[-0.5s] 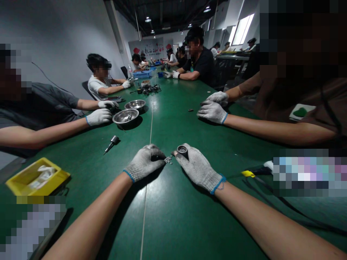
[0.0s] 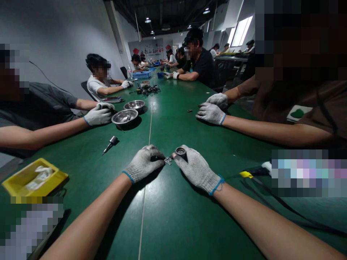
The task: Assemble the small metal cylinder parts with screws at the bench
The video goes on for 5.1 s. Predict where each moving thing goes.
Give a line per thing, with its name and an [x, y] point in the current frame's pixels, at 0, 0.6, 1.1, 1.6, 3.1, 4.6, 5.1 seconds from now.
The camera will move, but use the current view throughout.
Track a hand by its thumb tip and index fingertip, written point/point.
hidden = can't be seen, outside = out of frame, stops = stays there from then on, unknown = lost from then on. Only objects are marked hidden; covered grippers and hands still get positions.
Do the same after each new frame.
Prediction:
small hollow metal cylinder: [181, 152] [182, 153] [183, 152] [182, 152] [182, 154] [184, 152] [188, 147]
right hand: [173, 154]/[176, 157] [174, 153]/[176, 157] [174, 153]/[177, 156] [174, 153]/[177, 156] [173, 156]/[178, 161] [175, 152]/[177, 156] [176, 147]/[178, 148]

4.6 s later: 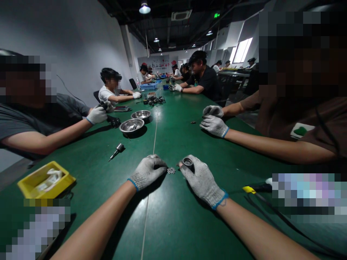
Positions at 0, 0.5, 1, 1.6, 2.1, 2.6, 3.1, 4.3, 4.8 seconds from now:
left hand: [165, 168]/[168, 171] [164, 167]/[168, 170] [163, 166]/[167, 159] [162, 165]/[159, 143] [155, 155]/[138, 137] [157, 158]/[143, 140] [156, 158]/[143, 138] [162, 176]/[155, 175] [165, 176]/[156, 176]
right hand: [179, 163]/[181, 166] [181, 158]/[182, 159] [181, 157]/[183, 158] [182, 157]/[183, 160] [182, 156]/[185, 156] [181, 157]/[183, 157] [181, 158]/[182, 158] [181, 157]/[182, 157] [181, 159]/[183, 155]

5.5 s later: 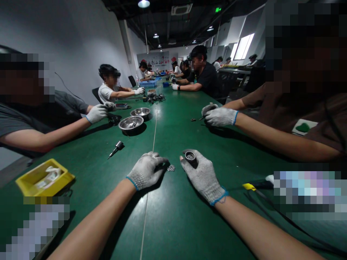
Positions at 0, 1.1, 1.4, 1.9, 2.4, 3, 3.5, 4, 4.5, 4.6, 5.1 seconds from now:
small hollow metal cylinder: [190, 157] [186, 164] [184, 165] [185, 167] [186, 168] [185, 164] [184, 166] [182, 166] [186, 163] stops
left hand: [164, 166]/[168, 163] [170, 160]/[173, 161] [180, 165]/[183, 165] [183, 165]/[187, 166] [183, 167]/[188, 168] [184, 164]/[190, 165] [183, 165]/[181, 163] [186, 165]/[180, 162] [184, 165]/[183, 165] [184, 165]/[184, 164] [184, 163]/[189, 164]
right hand: [181, 157]/[182, 155] [180, 169]/[178, 165] [180, 172]/[177, 169] [180, 170]/[175, 168] [180, 170]/[175, 168] [181, 168]/[175, 163] [179, 168]/[174, 163] [178, 170]/[175, 165] [180, 169]/[177, 161] stops

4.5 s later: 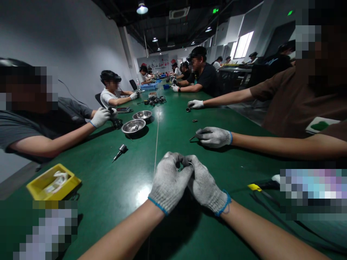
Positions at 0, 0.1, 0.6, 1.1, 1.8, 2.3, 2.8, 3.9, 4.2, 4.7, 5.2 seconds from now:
left hand: [188, 166]/[186, 166] [187, 166]/[188, 166] [187, 165]/[192, 165] [187, 164]/[190, 166] [185, 162]/[190, 163] [186, 163]/[190, 164] [185, 163]/[184, 164] [187, 165]/[183, 165] [171, 157]/[172, 157] [167, 170]/[172, 170] [171, 172]/[173, 172]
right hand: [183, 170]/[180, 163] [184, 169]/[181, 162] [185, 169]/[180, 161] [185, 169]/[180, 161] [183, 168]/[180, 159] [182, 168]/[179, 159] [182, 168]/[179, 160] [180, 169]/[177, 160] [180, 167]/[179, 161] stops

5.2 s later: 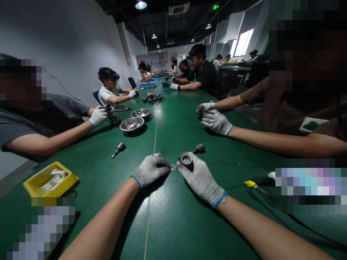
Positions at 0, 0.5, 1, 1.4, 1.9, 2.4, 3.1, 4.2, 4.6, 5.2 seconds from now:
left hand: [169, 170]/[171, 170] [168, 163]/[171, 164] [181, 159]/[185, 159] [180, 160]/[184, 160] [184, 163]/[184, 161] [168, 156]/[172, 150] [168, 166]/[172, 167] [182, 159]/[186, 159] [183, 160]/[187, 160] [190, 168]/[189, 161]
right hand: [178, 162]/[179, 161] [177, 162]/[180, 162] [179, 165]/[177, 157] [179, 166]/[175, 158] [181, 167]/[176, 157] [179, 164]/[176, 154] [181, 163]/[180, 155] [180, 165]/[177, 158] [181, 165]/[177, 158] [184, 167]/[179, 158]

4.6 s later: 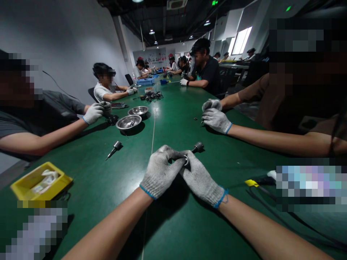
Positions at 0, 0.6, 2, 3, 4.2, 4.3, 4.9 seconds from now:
left hand: [182, 160]/[186, 160] [189, 168]/[188, 161] [184, 168]/[187, 160] [178, 162]/[181, 151] [174, 165]/[178, 154] [163, 156]/[168, 151] [129, 143]/[140, 142]
right hand: [179, 165]/[176, 157] [183, 167]/[177, 158] [181, 167]/[176, 156] [179, 164]/[179, 159] [180, 160]/[180, 157] [180, 155]/[182, 157] [178, 154]/[181, 158]

